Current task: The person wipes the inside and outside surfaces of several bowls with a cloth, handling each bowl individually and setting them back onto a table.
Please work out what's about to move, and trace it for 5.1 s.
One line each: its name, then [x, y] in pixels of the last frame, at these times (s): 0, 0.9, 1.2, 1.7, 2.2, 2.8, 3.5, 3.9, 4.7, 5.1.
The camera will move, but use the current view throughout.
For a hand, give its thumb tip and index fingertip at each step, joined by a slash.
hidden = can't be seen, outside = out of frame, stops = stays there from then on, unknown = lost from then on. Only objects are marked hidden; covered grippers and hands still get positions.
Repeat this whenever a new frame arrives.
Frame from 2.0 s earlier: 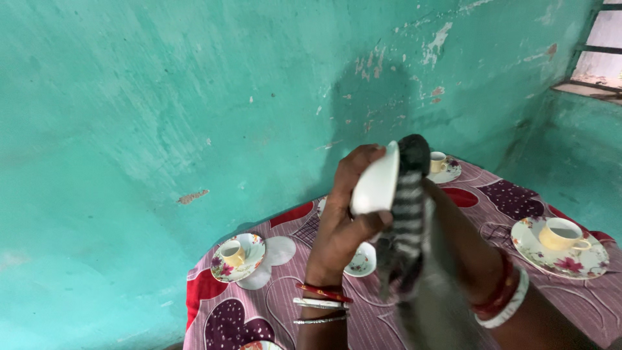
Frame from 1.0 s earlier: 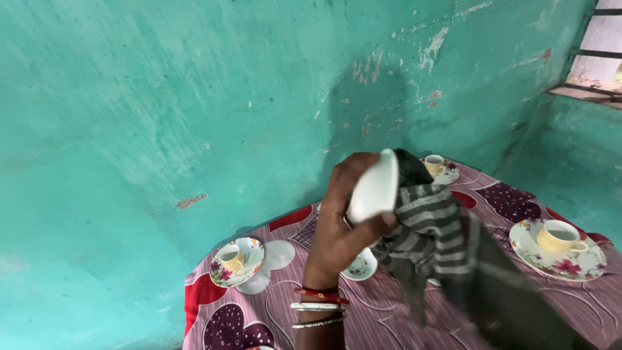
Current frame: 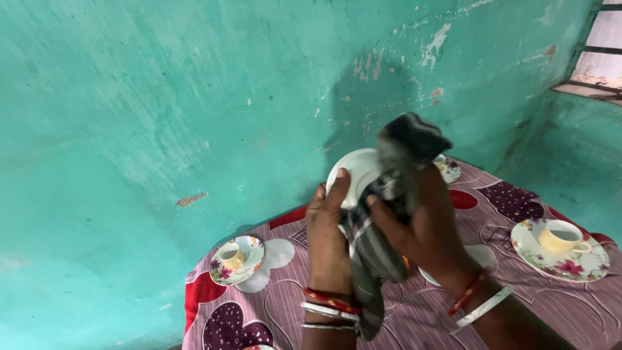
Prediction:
dark striped cloth: [389, 199] [450, 214] [396, 233] [384, 207] [410, 233] [370, 251] [374, 235] [390, 259] [385, 269] [414, 232]
white bowl with leaf print: [354, 177] [380, 182] [377, 187] [371, 195] [366, 204] [352, 190] [352, 197] [340, 180] [351, 204] [365, 174]
left hand: [338, 175]/[349, 173] [336, 183]/[355, 179] [356, 176]/[369, 208] [370, 191]/[358, 166] [362, 186]/[367, 199] [322, 168]/[365, 158] [330, 166]/[364, 152] [348, 179]/[348, 149] [315, 173]/[324, 161] [325, 172]/[348, 168]
right hand: [375, 197]/[393, 152] [398, 168]/[387, 167] [381, 191]/[378, 183] [364, 194]/[382, 146] [416, 165]/[404, 172] [360, 222]/[352, 193] [366, 226]/[358, 190] [383, 233]/[369, 183] [370, 240]/[356, 208] [407, 160]/[405, 154]

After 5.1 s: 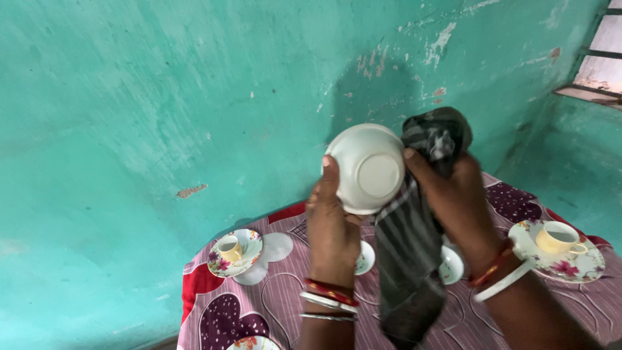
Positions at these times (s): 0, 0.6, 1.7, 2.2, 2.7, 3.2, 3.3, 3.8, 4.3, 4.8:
dark striped cloth: [413, 228] [396, 234] [431, 247] [409, 247] [430, 246] [408, 247] [416, 247] [420, 251] [418, 243] [413, 236]
white bowl with leaf print: [365, 169] [375, 175] [393, 180] [391, 189] [389, 186] [389, 187] [392, 183] [387, 194] [389, 180] [389, 192]
left hand: [326, 166]/[349, 163] [332, 171]/[367, 167] [344, 180]/[368, 182] [338, 162]/[374, 188] [339, 171]/[368, 184] [327, 163]/[349, 195] [320, 173]/[352, 199] [348, 169]/[374, 192] [314, 176]/[347, 195] [373, 164]/[374, 203]
right hand: [409, 156]/[407, 151] [408, 143]/[397, 133] [445, 144]/[421, 158] [427, 139]/[416, 160] [440, 148]/[420, 161] [432, 134]/[425, 166] [445, 132]/[432, 160] [421, 157]/[414, 184] [439, 144]/[421, 165] [400, 152]/[406, 168]

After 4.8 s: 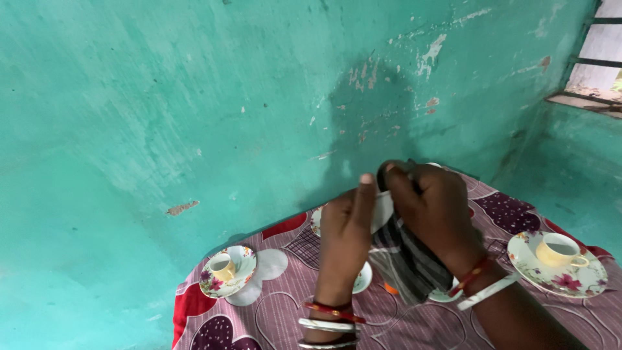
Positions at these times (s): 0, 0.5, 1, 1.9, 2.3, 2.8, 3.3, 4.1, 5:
dark striped cloth: [408, 255] [430, 260] [404, 262] [408, 283] [408, 288] [400, 308] [395, 298] [372, 312] [373, 314]
white bowl with leaf print: [382, 209] [387, 193] [379, 213] [352, 240] [358, 241] [360, 251] [359, 243] [352, 250] [357, 250]
small white floral bowl: [362, 278] [362, 278] [362, 278] [362, 278] [362, 278] [362, 278] [348, 260] [324, 271] [324, 264]
left hand: [365, 180]/[367, 220] [325, 196]/[344, 211] [367, 191]/[372, 218] [311, 213]/[322, 213] [342, 239]/[349, 230] [341, 267]/[358, 270] [344, 288]/[332, 279] [311, 309]/[305, 299] [336, 286]/[321, 275]
right hand: [392, 168]/[399, 183] [441, 157]/[418, 175] [387, 171]/[387, 180] [385, 211]/[374, 222] [392, 239]/[391, 239] [392, 271]/[401, 271] [385, 265]/[391, 266] [372, 280]/[384, 285] [370, 280]/[386, 290]

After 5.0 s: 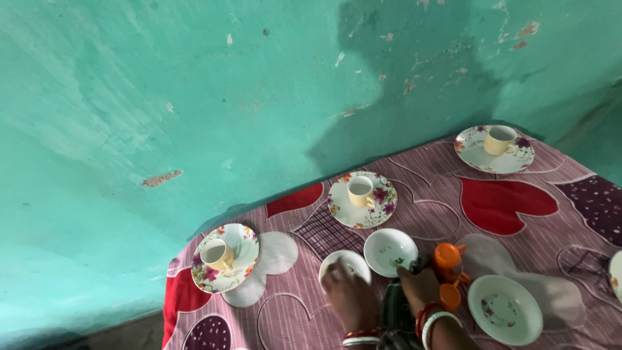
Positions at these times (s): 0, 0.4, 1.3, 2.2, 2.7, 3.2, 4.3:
dark striped cloth: [397, 306] [406, 315] [492, 302] [521, 334] outside [476, 285] outside
white bowl with leaf print: [391, 253] [395, 269] stops
larger white floral bowl: [504, 309] [504, 309] hidden [506, 274] outside [423, 319] outside
left hand: [356, 275]/[338, 259] [383, 280]/[377, 268] [481, 294]/[477, 285] [496, 277]/[495, 264] [408, 267]/[467, 243] [395, 224]/[460, 203] unknown
right hand: [398, 268]/[415, 278] [400, 275]/[415, 275] [480, 318]/[488, 277] [532, 292]/[517, 290] outside outside/[460, 276] outside

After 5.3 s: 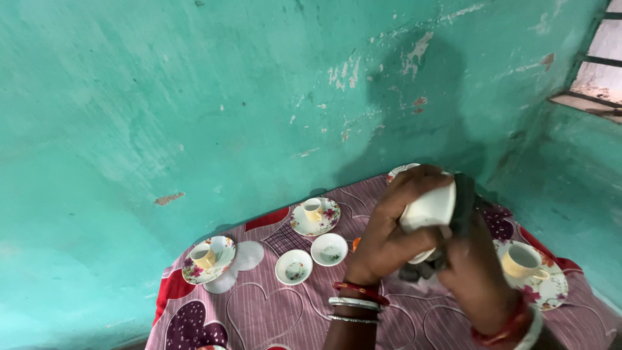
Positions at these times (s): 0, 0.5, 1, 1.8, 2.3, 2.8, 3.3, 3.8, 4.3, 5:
dark striped cloth: [457, 219] [399, 216] [407, 230] [409, 172] [333, 186] [338, 168] [369, 234] [353, 182] [336, 187] [304, 197]
larger white floral bowl: [428, 212] [377, 221] [356, 209] [308, 209] [290, 197] [318, 225] [332, 198] [323, 227] [306, 185] [302, 166]
left hand: [445, 236]/[447, 182] [366, 175]/[397, 173] [374, 210]/[369, 163] [280, 178]/[296, 198] [252, 181]/[283, 167] [306, 183]/[308, 231] [292, 189]/[308, 220] [307, 185]/[324, 215] [273, 178]/[298, 163] [283, 175]/[303, 164]
right hand: [423, 236]/[431, 204] [385, 235]/[398, 195] [415, 199]/[390, 193] [370, 190]/[378, 173] [328, 198]/[332, 179] [336, 155]/[326, 151] [373, 183]/[368, 169] [341, 171]/[342, 170] [316, 196]/[327, 175] [288, 224]/[285, 192]

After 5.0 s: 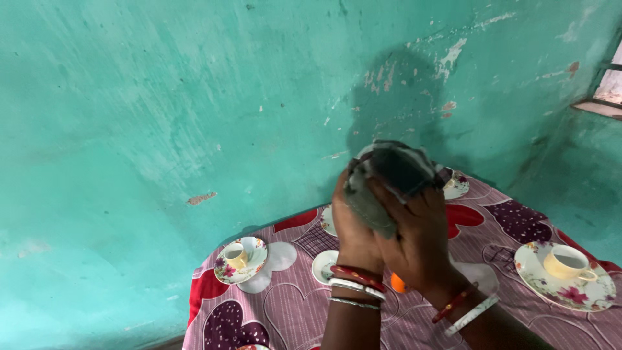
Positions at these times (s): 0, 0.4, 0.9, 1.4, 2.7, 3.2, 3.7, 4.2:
dark striped cloth: [394, 180] [436, 190] [407, 194] [423, 194] [406, 178] [422, 185] [471, 198] [426, 169]
larger white floral bowl: [367, 156] [405, 194] [382, 187] [400, 177] [406, 144] [409, 156] [412, 162] [403, 184]
left hand: [348, 165]/[368, 154] [380, 165]/[387, 199] [346, 165]/[385, 166] [409, 176]/[409, 148] [396, 122]/[394, 109] [400, 127]/[411, 123] [368, 156]/[384, 149] [391, 165]/[404, 176]
right hand: [377, 207]/[374, 175] [446, 141]/[423, 147] [414, 178]/[408, 161] [417, 182]/[411, 162] [403, 216]/[394, 189] [405, 211]/[401, 184] [469, 176]/[469, 166] [428, 169]/[418, 145]

